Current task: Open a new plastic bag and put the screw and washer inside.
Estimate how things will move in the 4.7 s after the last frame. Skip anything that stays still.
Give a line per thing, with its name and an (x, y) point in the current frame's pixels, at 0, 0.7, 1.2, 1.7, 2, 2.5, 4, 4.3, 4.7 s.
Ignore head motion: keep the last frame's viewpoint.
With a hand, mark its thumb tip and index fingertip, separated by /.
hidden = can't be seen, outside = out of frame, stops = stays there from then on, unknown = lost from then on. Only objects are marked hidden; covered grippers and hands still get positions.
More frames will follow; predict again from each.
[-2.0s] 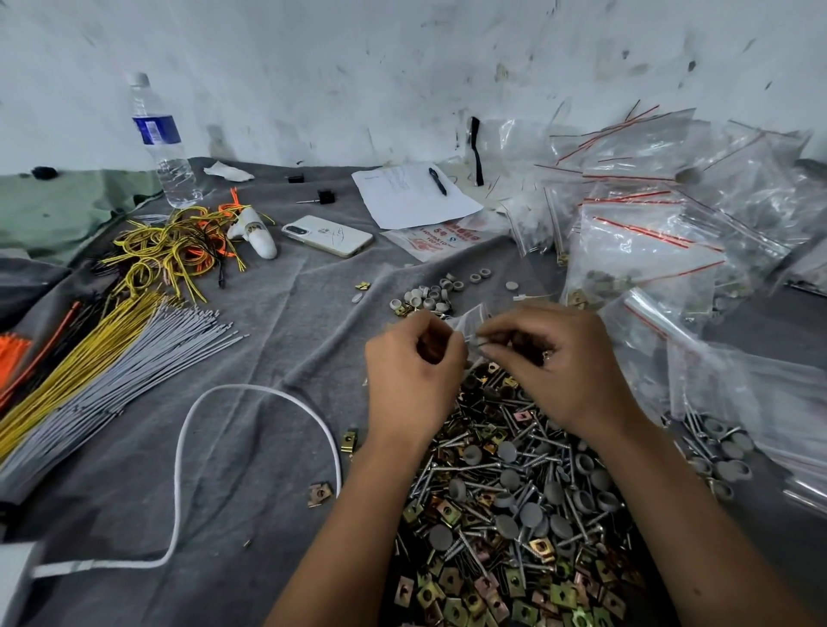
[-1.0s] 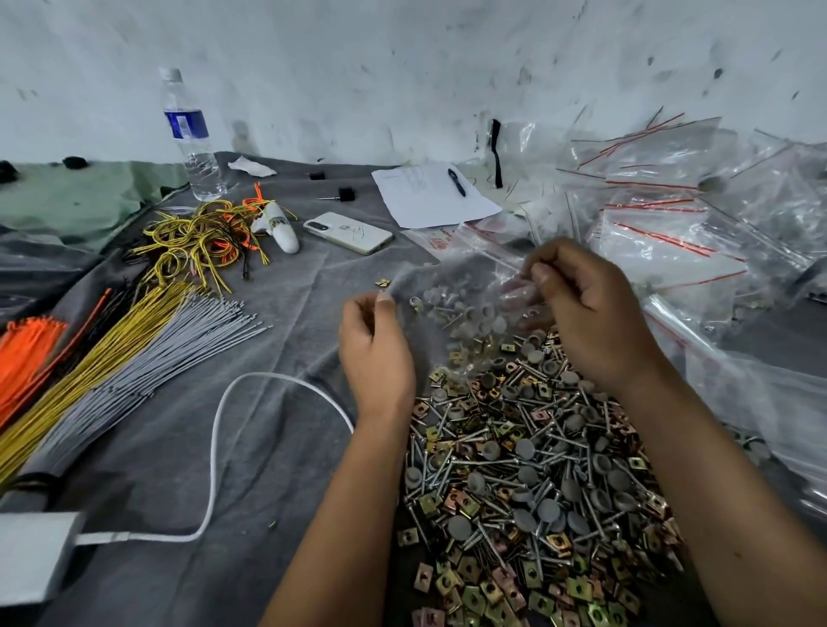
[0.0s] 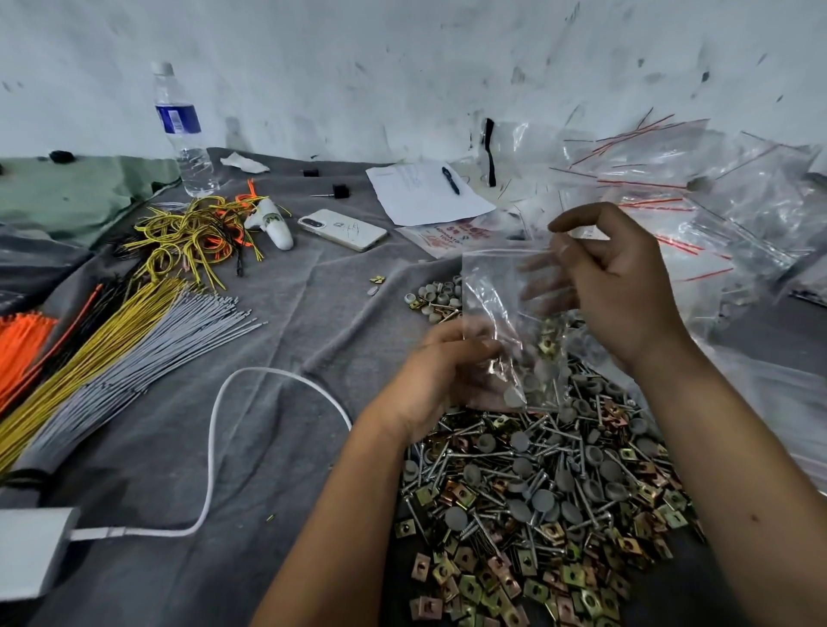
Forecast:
clear zip bag of hardware: (512, 326) (494, 356) (492, 369) (493, 375) (493, 376) (495, 376) (490, 369) (490, 367) (492, 381)
left hand: (498, 349)/(510, 346) (458, 309)/(466, 312) (492, 332)/(488, 317) (489, 333)/(484, 329) (488, 335)/(484, 333) (490, 340)/(486, 339) (477, 335)/(475, 334) (467, 331)/(466, 332) (485, 345)/(482, 340)
right hand: (557, 241)/(551, 234) (531, 306)/(531, 298) (509, 329)/(501, 319) (500, 334)/(497, 326) (501, 334)/(497, 330) (500, 338)/(501, 338) (520, 323)/(521, 325) (525, 321)/(527, 320) (503, 340)/(507, 331)

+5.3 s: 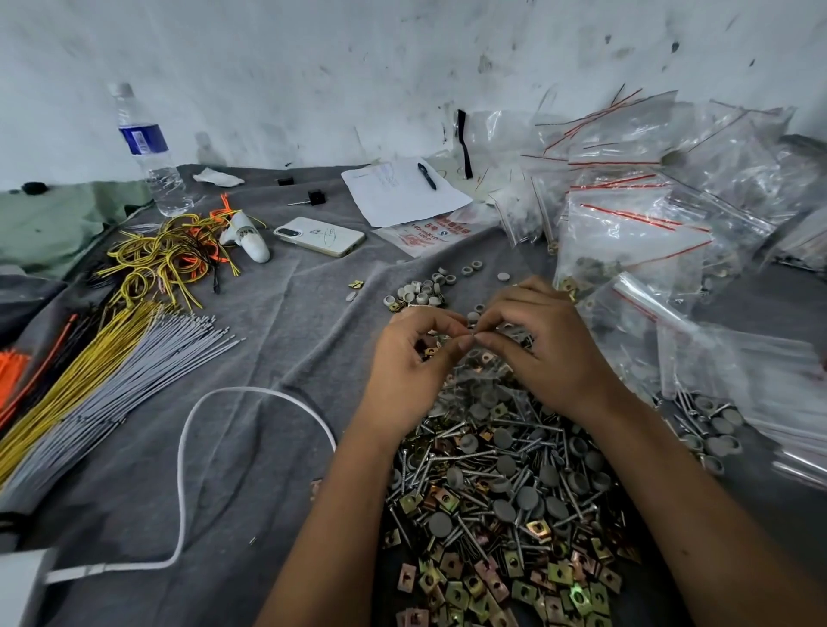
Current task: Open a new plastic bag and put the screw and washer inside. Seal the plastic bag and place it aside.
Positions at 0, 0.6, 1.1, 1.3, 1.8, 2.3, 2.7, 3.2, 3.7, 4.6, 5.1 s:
clear zip bag of hardware: (473, 380) (471, 378) (469, 378) (466, 377) (470, 380) (472, 382) (475, 383) (475, 387) (511, 326) (687, 258) (687, 258)
clear zip bag with red strip: (636, 330) (636, 330) (636, 330) (636, 330) (636, 330) (636, 330) (636, 330) (636, 330) (636, 330) (634, 309) (472, 313)
left hand: (468, 340)/(466, 340) (466, 336)/(462, 337) (466, 338)/(463, 332) (457, 333)/(455, 330) (464, 340)/(459, 342) (473, 348)/(467, 344) (470, 347)/(464, 345) (470, 335)/(467, 341) (489, 221)/(461, 257) (620, 275)/(613, 279) (452, 271)/(439, 275)
right hand: (474, 336)/(481, 333) (476, 334)/(482, 335) (478, 336)/(484, 331) (482, 331)/(485, 325) (481, 338)/(482, 331) (479, 343)/(482, 335) (477, 341)/(480, 335) (467, 361)/(466, 357) (517, 292)/(511, 299) (648, 282)/(679, 288) (527, 278)/(520, 289)

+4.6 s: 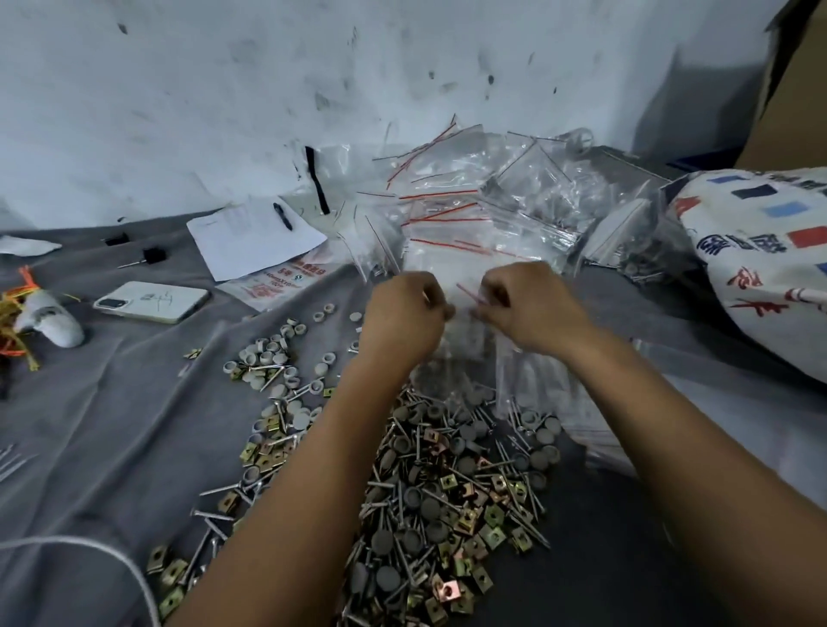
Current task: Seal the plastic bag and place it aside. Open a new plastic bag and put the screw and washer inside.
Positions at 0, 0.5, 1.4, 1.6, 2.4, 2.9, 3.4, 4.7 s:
clear zip bag with red strip: (459, 339) (283, 384) (265, 381) (253, 388) (279, 374) (269, 373) (299, 388) (286, 358)
left hand: (446, 306)/(438, 311) (257, 341)/(239, 350) (213, 380)/(183, 388) (213, 369)/(148, 372) (291, 385)/(314, 385) (298, 392)/(313, 400) (304, 391)/(309, 421) (239, 405)/(225, 416)
right hand: (471, 308)/(495, 311) (343, 332)/(337, 345) (347, 352)/(328, 363) (329, 373)/(327, 371) (315, 387)/(311, 389) (312, 395)/(316, 399) (294, 397)/(317, 405) (343, 357)/(348, 353)

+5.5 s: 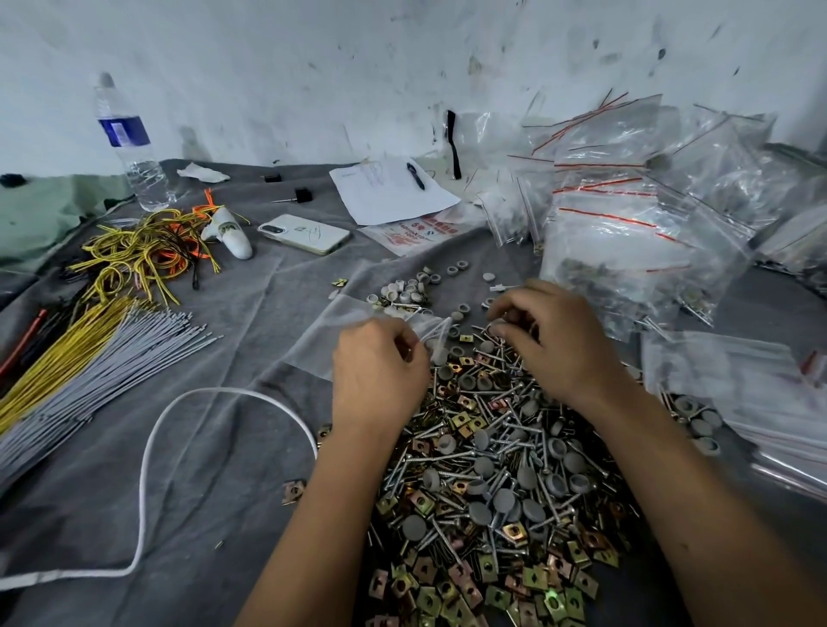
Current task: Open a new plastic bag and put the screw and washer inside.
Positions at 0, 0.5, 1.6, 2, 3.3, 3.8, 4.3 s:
clear zip bag with red strip: (355, 334) (432, 320) (438, 330) stops
left hand: (410, 343)/(420, 350) (430, 319)/(442, 320) (418, 319)/(425, 318) (410, 322)/(416, 318) (432, 327)/(437, 328) (425, 324)/(432, 325) (438, 328)/(445, 329)
right hand: (494, 326)/(491, 318) (461, 337)/(453, 324) (477, 306)/(483, 290) (454, 382)/(453, 363) (463, 337)/(461, 318) (473, 388)/(482, 373) (458, 341)/(466, 323)

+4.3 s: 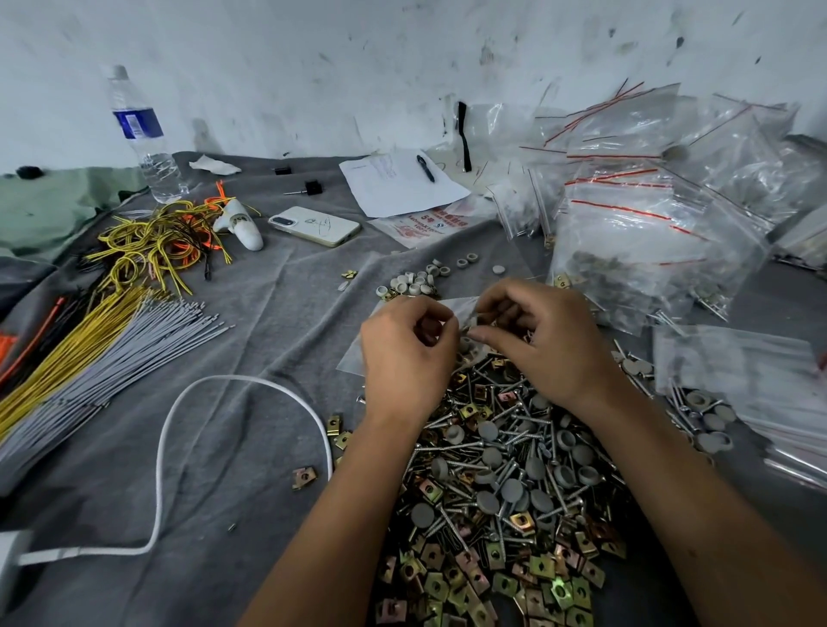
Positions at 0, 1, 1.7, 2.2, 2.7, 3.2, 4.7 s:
clear zip bag with red strip: (446, 321) (451, 320) (459, 321) (407, 299) (429, 325) (435, 322) (423, 299)
left hand: (448, 320)/(455, 320) (433, 315)/(439, 315) (443, 311)/(445, 313) (390, 290)/(393, 297) (444, 323)/(452, 328) (419, 310)/(429, 313) (397, 301)/(408, 305)
right hand: (467, 332)/(476, 314) (485, 324)/(481, 319) (498, 301)/(500, 288) (475, 378)/(474, 360) (475, 330)/(470, 320) (479, 351)/(477, 338) (477, 347)/(485, 332)

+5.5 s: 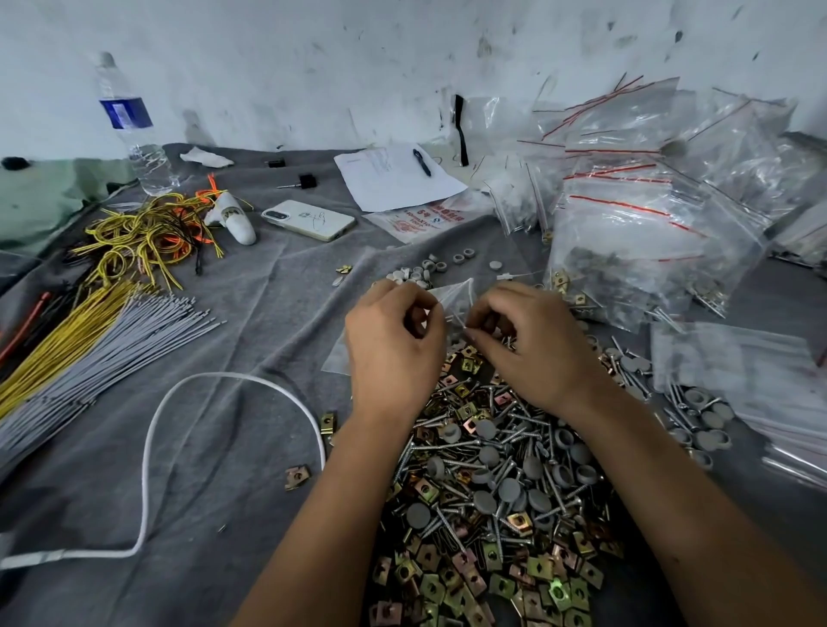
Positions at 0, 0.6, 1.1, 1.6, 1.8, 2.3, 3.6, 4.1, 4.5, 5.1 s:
clear zip bag with red strip: (442, 310) (444, 314) (444, 324) (419, 298) (396, 288) (384, 285) (345, 272) (403, 313) (379, 320) (380, 318)
left hand: (431, 311)/(435, 312) (422, 306)/(430, 308) (432, 309)/(436, 311) (397, 293)/(406, 293) (369, 285)/(378, 290) (355, 286)/(366, 290) (309, 275)/(317, 281) (410, 305)/(428, 271) (445, 302)/(461, 298) (472, 323)/(462, 319)
right hand: (464, 332)/(471, 328) (488, 340)/(495, 329) (489, 298)/(489, 293) (494, 307)/(489, 287) (480, 328)/(457, 304) (462, 343)/(452, 326) (430, 363)/(405, 344) (453, 335)/(441, 318) (463, 313)/(463, 310) (471, 314)/(467, 312)

